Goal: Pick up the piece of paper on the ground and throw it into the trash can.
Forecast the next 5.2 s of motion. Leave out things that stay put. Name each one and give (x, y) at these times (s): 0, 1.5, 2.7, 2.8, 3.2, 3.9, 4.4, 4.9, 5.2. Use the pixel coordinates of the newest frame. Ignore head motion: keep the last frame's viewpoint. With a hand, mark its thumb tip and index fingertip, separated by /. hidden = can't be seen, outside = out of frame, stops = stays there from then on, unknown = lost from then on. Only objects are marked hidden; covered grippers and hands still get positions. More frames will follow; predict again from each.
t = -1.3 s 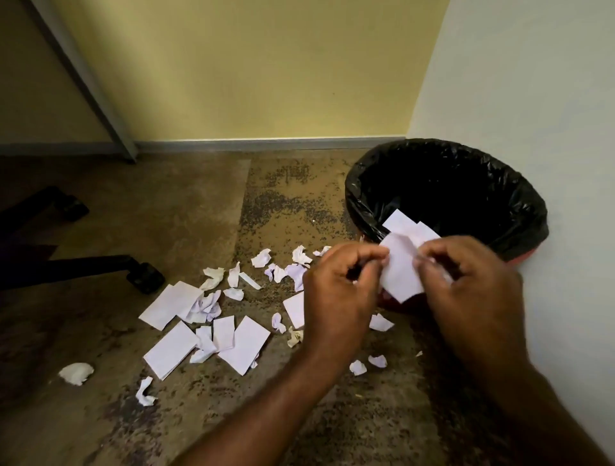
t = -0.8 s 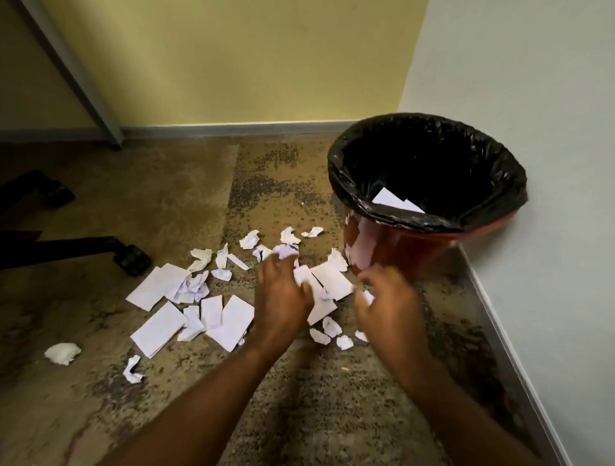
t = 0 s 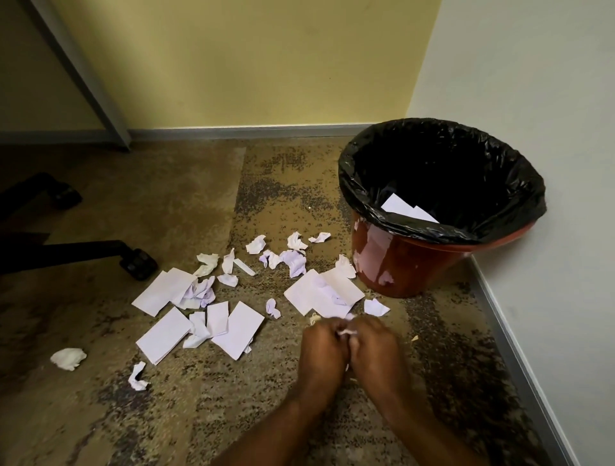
bunch of small paper scraps: (346, 331) (335, 356) hidden hidden hidden hidden hidden hidden hidden
bunch of white paper sheets and scraps: (203, 331) (203, 331) (203, 331) (203, 331) (225, 342) (238, 284) (404, 169) hidden hidden
left hand: (346, 330)/(361, 330) (343, 367)/(337, 347) (265, 274)/(240, 244) (245, 314)/(208, 282) (244, 346)/(245, 332) (280, 290)/(296, 276) (388, 177)/(407, 176) (317, 273)/(315, 235) (272, 385)/(270, 351)
right hand: (358, 325)/(348, 312) (375, 349)/(364, 343) (358, 302)/(359, 279) (324, 341)/(329, 312) (249, 347)/(270, 308) (297, 279)/(297, 230) (426, 160)/(408, 153) (358, 278)/(351, 262) (313, 348)/(321, 309)

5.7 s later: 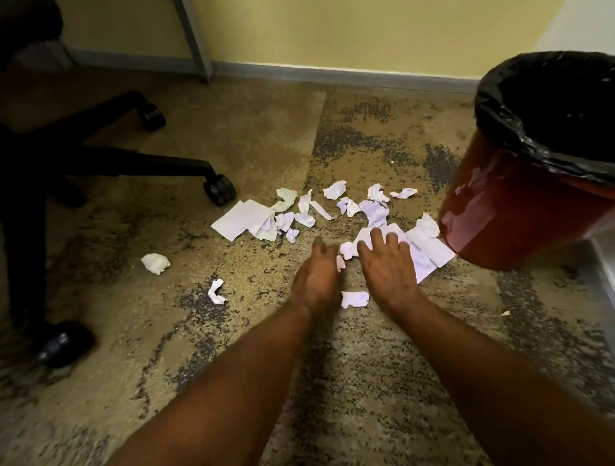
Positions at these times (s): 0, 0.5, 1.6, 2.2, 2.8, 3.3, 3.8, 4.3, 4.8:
white paper slip with scraps: (380, 245) (375, 249) (389, 244) (385, 249) (382, 248) outside hidden hidden hidden
overlapping white paper sheets: (423, 252) (423, 252) (439, 240) (462, 219) (462, 219) (462, 219) (462, 219) (411, 248) (408, 237)
left hand: (340, 267)/(339, 247) (339, 295)/(346, 296) (385, 268)/(368, 221) (386, 277)/(376, 238) (373, 257)/(365, 259) outside/(600, 55) (390, 209)/(380, 205) (384, 265)/(376, 257) (392, 256)/(392, 261)
right hand: (374, 259)/(367, 243) (362, 317)/(358, 303) (421, 266)/(430, 240) (403, 274)/(396, 261) (401, 264)/(395, 249) outside (439, 228)/(455, 213) (400, 275)/(416, 237) (397, 278)/(401, 254)

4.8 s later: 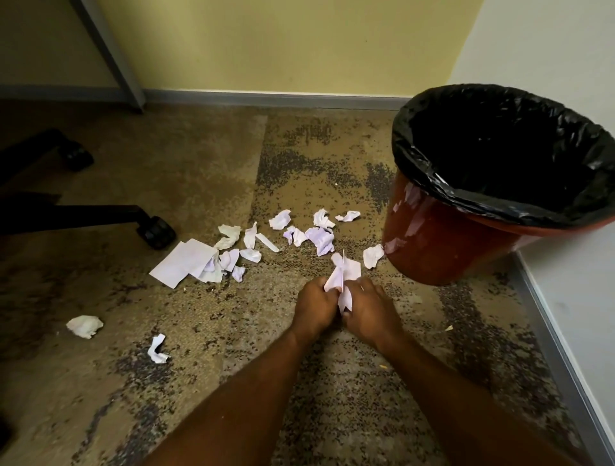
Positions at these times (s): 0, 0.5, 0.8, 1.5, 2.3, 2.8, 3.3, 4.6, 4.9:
overlapping white paper sheets: (342, 279) (441, 54) (608, 10) hidden hidden hidden hidden hidden hidden
crumpled lilac paper: (320, 239) (320, 239) (320, 239) (320, 240) (330, 248) hidden hidden hidden hidden
crumpled white paper scrap: (373, 255) (373, 255) (373, 255) (370, 253) (356, 259) hidden hidden hidden hidden
left hand: (338, 288)/(338, 292) (404, 123)/(395, 157) outside/(513, 52) (320, 253)/(305, 225) (328, 251)/(322, 261) unknown
right hand: (345, 308)/(348, 283) (428, 186)/(413, 161) (554, 85)/(572, 67) (370, 278)/(361, 264) (355, 302)/(356, 282) (514, 150)/(497, 165) (283, 339)/(278, 314) (522, 119)/(545, 101) (290, 259)/(300, 225)

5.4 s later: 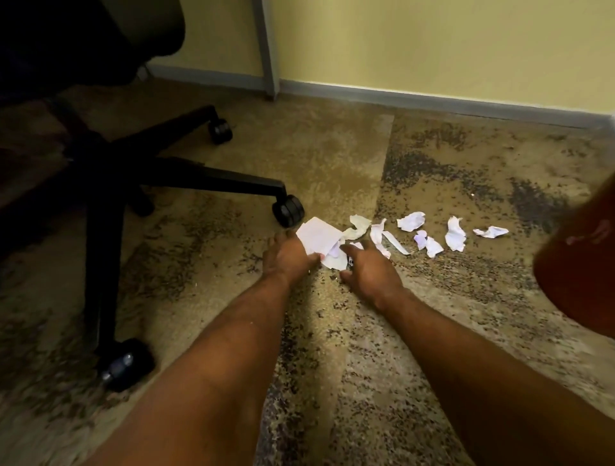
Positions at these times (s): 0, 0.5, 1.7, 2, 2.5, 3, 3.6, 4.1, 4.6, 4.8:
flat white paper pieces: (318, 236) (325, 240) outside hidden hidden hidden hidden hidden hidden hidden
bunch of cream and white paper scraps: (348, 248) (348, 248) (348, 248) (348, 248) (348, 248) (340, 245) (341, 254) (359, 274) (395, 227) outside
left hand: (325, 259)/(303, 243) (329, 254)/(324, 249) (386, 207)/(374, 194) (322, 249)/(305, 235) (310, 237)/(295, 220) (348, 236)/(309, 215) (335, 261)/(324, 260) (361, 288)/(358, 277) (388, 248)/(397, 257) outside
right hand: (341, 273)/(342, 244) (348, 269)/(340, 253) outside (493, 223)/(510, 185) (410, 249)/(418, 215) (376, 251)/(367, 208) (358, 248)/(353, 233) (364, 273)/(354, 263) (408, 241)/(390, 220) outside

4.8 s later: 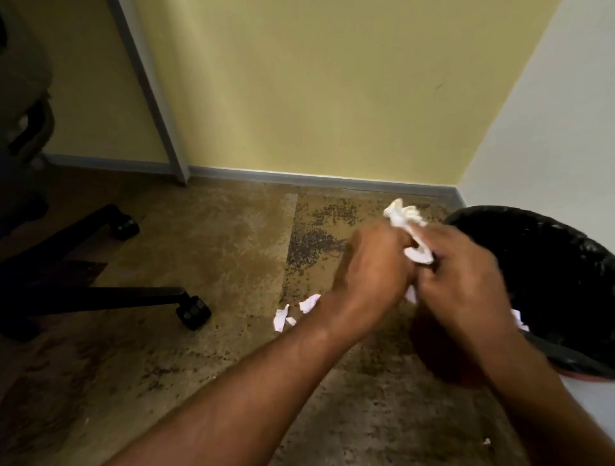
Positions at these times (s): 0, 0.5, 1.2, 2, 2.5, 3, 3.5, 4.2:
bunch of cream and white paper scraps: (408, 235) (522, 292) hidden hidden hidden hidden hidden hidden
bunch of torn paper strips and scraps: (293, 313) (293, 313) (310, 318) (486, 228) hidden hidden hidden hidden
left hand: (405, 257)/(411, 259) (399, 255)/(405, 230) (301, 330)/(300, 328) (466, 228)/(474, 234) (347, 307)/(345, 285) (319, 323)/(316, 325) (344, 315)/(349, 316) (479, 283)/(465, 240)
right hand: (410, 260)/(400, 236) (551, 246)/(541, 226) (321, 323)/(309, 297) (481, 241)/(472, 242) (388, 279)/(392, 257) (346, 326)/(339, 301) (381, 299)/(371, 291) (594, 343)/outside

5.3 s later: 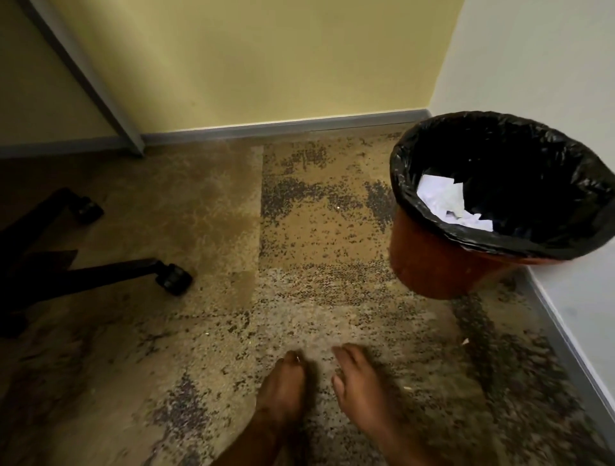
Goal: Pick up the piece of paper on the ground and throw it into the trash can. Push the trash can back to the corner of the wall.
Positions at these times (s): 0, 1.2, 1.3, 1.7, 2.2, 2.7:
red trash can with black liner: (495, 200) (478, 181) (469, 175) (469, 50) (414, 4) (407, 58)
left hand: (313, 365)/(312, 358) (443, 176)/(424, 200) (432, 178)/(417, 194) (422, 65)/(408, 80) (380, 11)/(373, 25) (384, 78)/(372, 93)
right hand: (335, 363)/(334, 332) (543, 203)/(543, 222) (533, 192)/(528, 204) (529, 78)/(526, 87) (467, 3)/(467, 8) (447, 71)/(451, 58)

